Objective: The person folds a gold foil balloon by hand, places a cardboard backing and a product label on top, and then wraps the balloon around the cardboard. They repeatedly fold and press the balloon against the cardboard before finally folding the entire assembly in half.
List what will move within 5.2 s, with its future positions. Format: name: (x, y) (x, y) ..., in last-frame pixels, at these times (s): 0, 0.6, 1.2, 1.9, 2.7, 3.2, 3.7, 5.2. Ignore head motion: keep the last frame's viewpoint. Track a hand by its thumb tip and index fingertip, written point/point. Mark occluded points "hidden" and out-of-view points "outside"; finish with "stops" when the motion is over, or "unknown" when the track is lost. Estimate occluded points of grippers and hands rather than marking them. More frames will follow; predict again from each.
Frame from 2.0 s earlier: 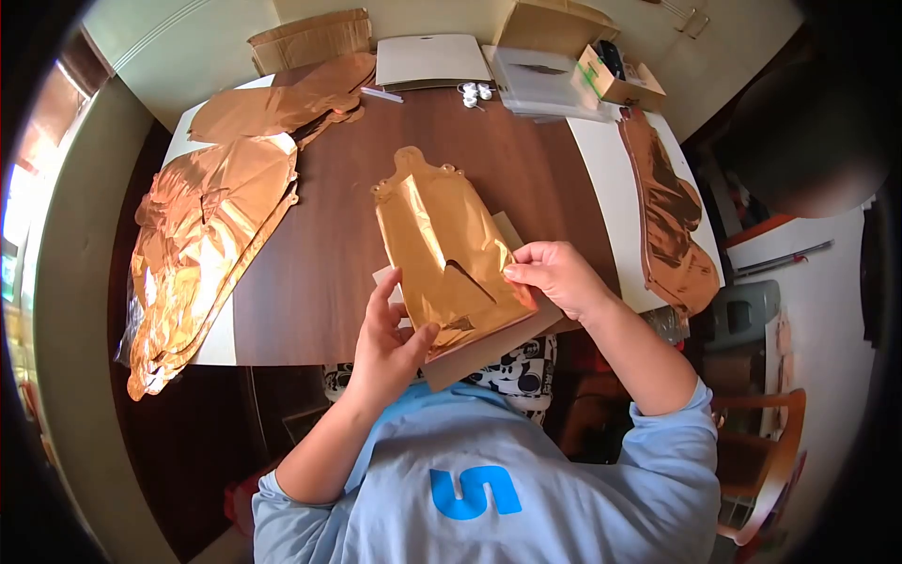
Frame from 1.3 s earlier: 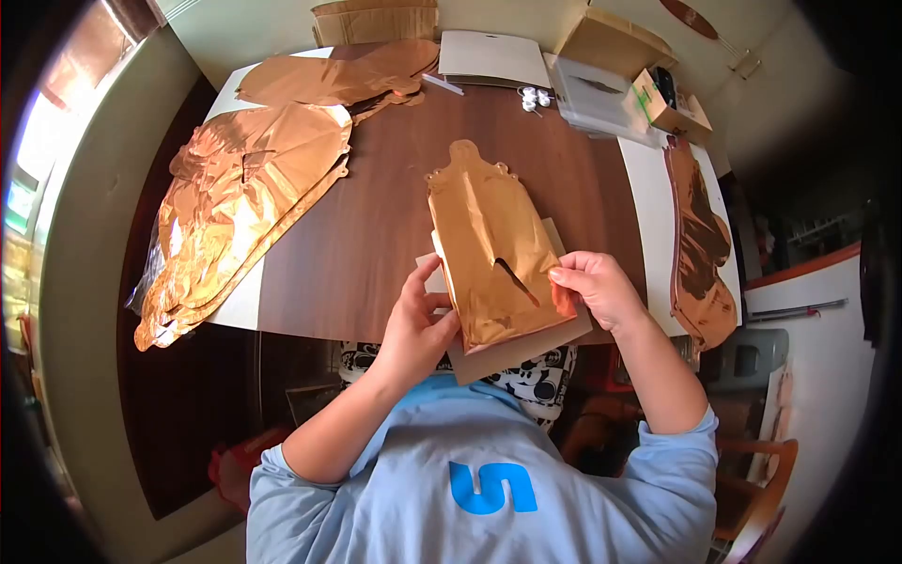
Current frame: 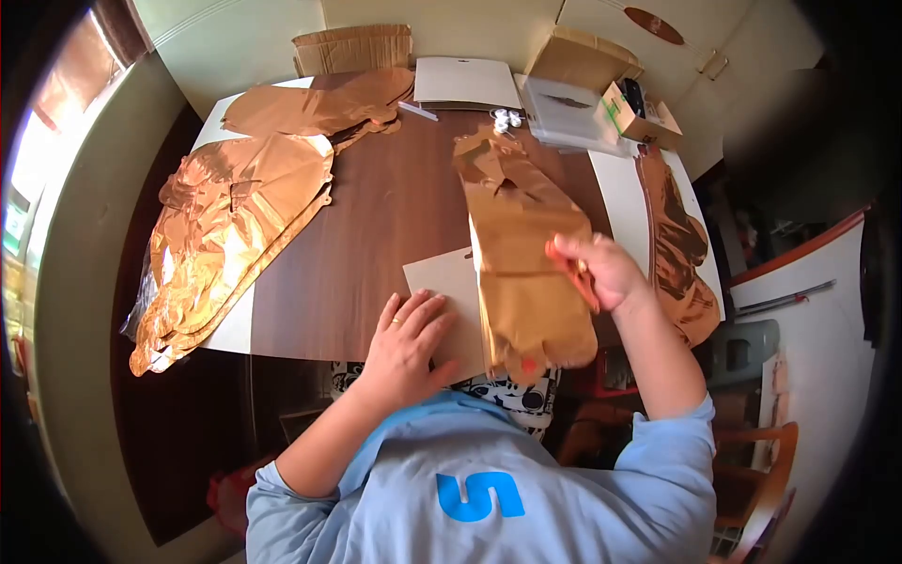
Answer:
gold foil balloon: (524, 254) (508, 276) (498, 290) (492, 275) (485, 279) (487, 279) (485, 282) (492, 287)
white cardboard backing sheet: (458, 296) (446, 294) (437, 265) (556, 281) stops
left hand: (453, 363)/(451, 317) (455, 321)/(446, 271) (464, 344)/(465, 297) (441, 308)/(430, 277) (451, 310)/(424, 269) (453, 312)/(428, 276) (445, 323)/(418, 271) (452, 326)/(425, 268)
right hand: (560, 235)/(549, 244) (538, 311)/(531, 313) (538, 324)/(536, 334) (539, 281)/(538, 295) (530, 293)/(529, 303) (532, 299)/(526, 293) (532, 299)/(525, 290) (541, 297)/(540, 307)

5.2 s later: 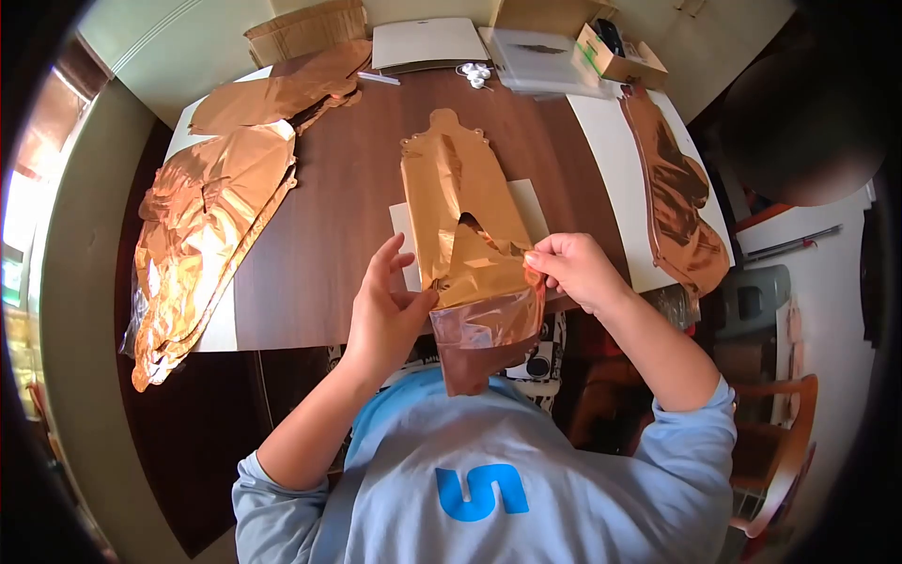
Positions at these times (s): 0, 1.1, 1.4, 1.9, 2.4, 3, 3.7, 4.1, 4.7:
gold foil balloon: (469, 248) (469, 254) (471, 250) (471, 248) (470, 245) (470, 211) (468, 219) (490, 249) (489, 266)
left hand: (429, 296)/(394, 237) (451, 319)/(447, 301) (453, 321)/(448, 300) (444, 348)/(440, 312) (434, 318)/(436, 289) (514, 304)/(541, 255) (481, 309)/(490, 254) (475, 307)/(491, 252) (463, 300)/(489, 252)
right hand: (526, 254)/(527, 266) (531, 276)/(539, 263) (495, 345)/(486, 304) (477, 368)/(478, 301) (461, 378)/(448, 315) (460, 375)/(448, 317) (468, 366)/(463, 320) (537, 356)/(544, 342) (478, 384)/(496, 377)

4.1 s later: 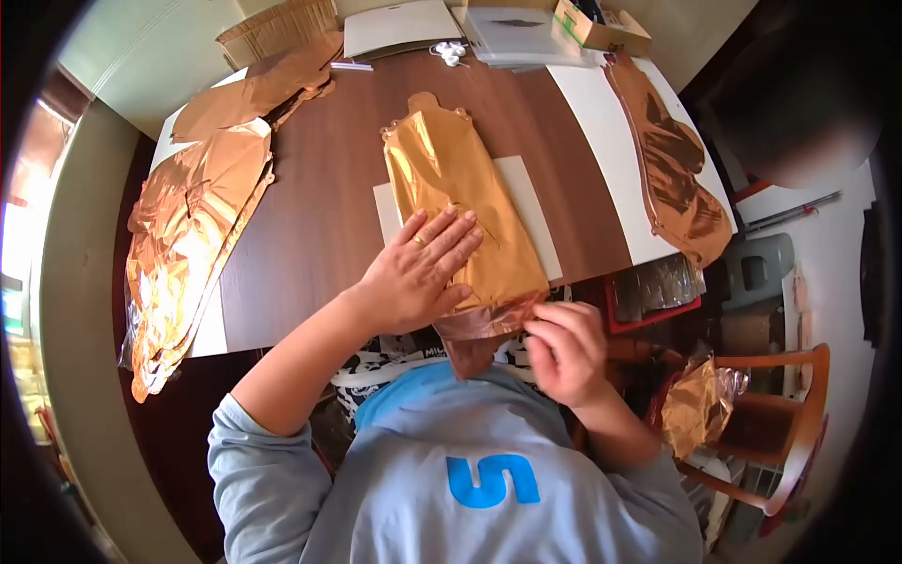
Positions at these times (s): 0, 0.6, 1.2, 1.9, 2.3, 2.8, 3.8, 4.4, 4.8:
gold foil balloon: (472, 226) (474, 245) (475, 243) (475, 271) (473, 266) (469, 258) (461, 254) (463, 244) (458, 244)
left hand: (462, 289)/(475, 229) (449, 283)/(473, 230) (455, 284)/(473, 232) (434, 291)/(438, 259) (433, 316)/(453, 325) (443, 323)/(461, 332) (484, 338)/(479, 327) (489, 341)/(497, 330) (488, 344)/(495, 334)
right hand: (532, 337)/(537, 321) (472, 372)/(489, 362) (527, 317)/(516, 290) (524, 354)/(518, 355) (528, 352)/(507, 349) (520, 364)/(505, 359) (509, 362)/(497, 358) (503, 347)/(491, 352) (500, 334)/(490, 339)

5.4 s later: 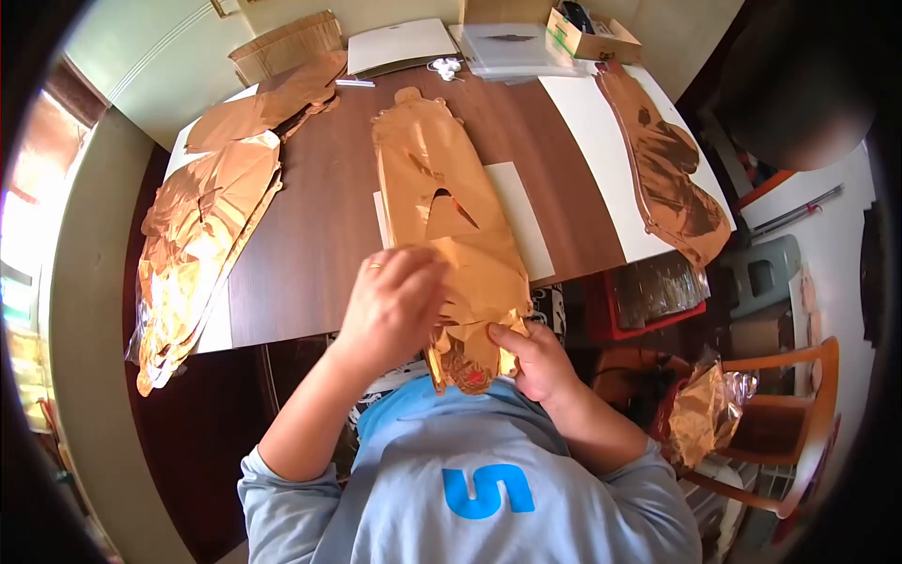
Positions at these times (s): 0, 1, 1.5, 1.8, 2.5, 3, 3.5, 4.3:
gold foil balloon: (454, 240) (454, 256) (455, 240) (453, 236) (446, 228) stops
left hand: (441, 293)/(444, 271) (430, 326)/(448, 324) (432, 322)/(456, 324) (432, 329)/(434, 353) (400, 281)/(392, 244) (420, 267)/(375, 217) (420, 273)/(391, 222) (404, 276)/(403, 233)
right hand: (494, 323)/(484, 327) (509, 345)/(497, 341) (512, 321)/(505, 326) (507, 318)/(499, 321) (510, 310)/(504, 321) (511, 309)/(497, 319) (509, 310)/(503, 321) (500, 327)/(493, 336)

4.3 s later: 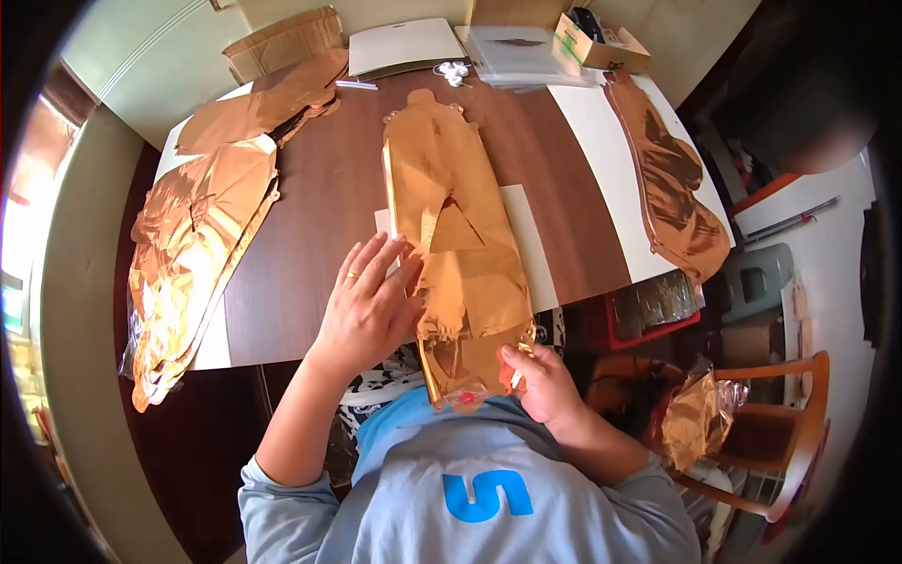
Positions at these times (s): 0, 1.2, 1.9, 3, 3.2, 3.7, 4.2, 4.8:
gold foil balloon: (459, 247) (453, 250) (451, 238) (454, 231) (446, 211) (451, 230) (463, 230) (500, 249)
left hand: (413, 300)/(412, 256) (428, 322)/(427, 306) (439, 325)/(434, 292) (409, 218)/(399, 165) (502, 279)/(520, 229) (410, 256)/(390, 216) (448, 320)/(437, 274) (428, 319)/(416, 273)
right hand: (507, 348)/(499, 356) (505, 321)/(498, 276) (504, 329)/(489, 280) (497, 339)/(488, 280) (499, 338)/(488, 279) (496, 336)/(489, 283) (555, 320)/(564, 323) (546, 308)/(549, 321)

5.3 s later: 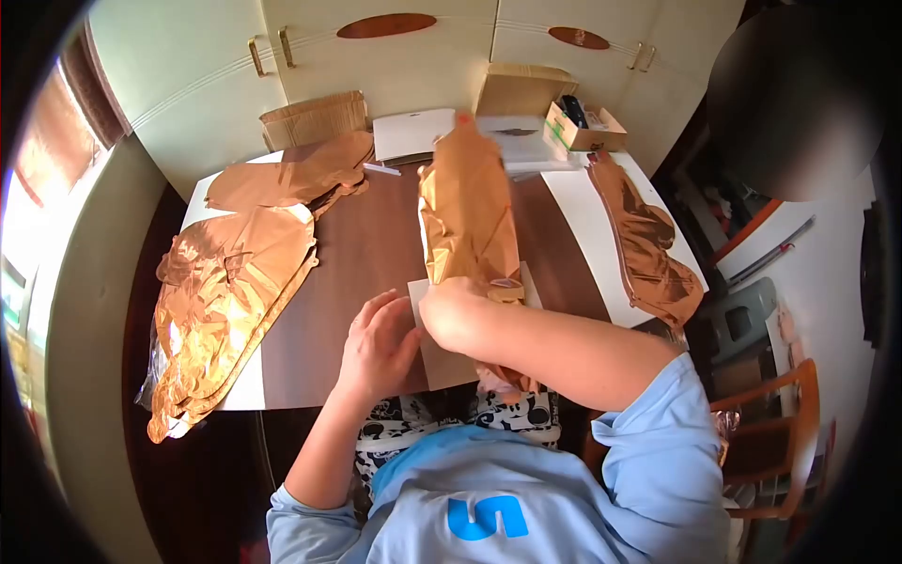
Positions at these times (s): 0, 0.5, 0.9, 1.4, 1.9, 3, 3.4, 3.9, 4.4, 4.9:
gold foil balloon: (471, 247) (468, 273) (469, 267) (466, 271) (465, 273) (461, 275) (462, 269) (461, 263) (462, 275) (469, 269)
left hand: (415, 333)/(404, 300) (436, 288)/(412, 247) (457, 285)/(428, 241) (461, 292)/(433, 241) (452, 284)/(421, 240) unknown
right hand: (456, 340)/(452, 326) (505, 246)/(507, 221) (485, 259)/(473, 227) (480, 265)/(478, 223) (482, 263)/(480, 225) (444, 209)/(436, 190) (451, 231)/(444, 210) (455, 307)/(451, 285) (454, 381)/(437, 345) (458, 389)/(442, 352)

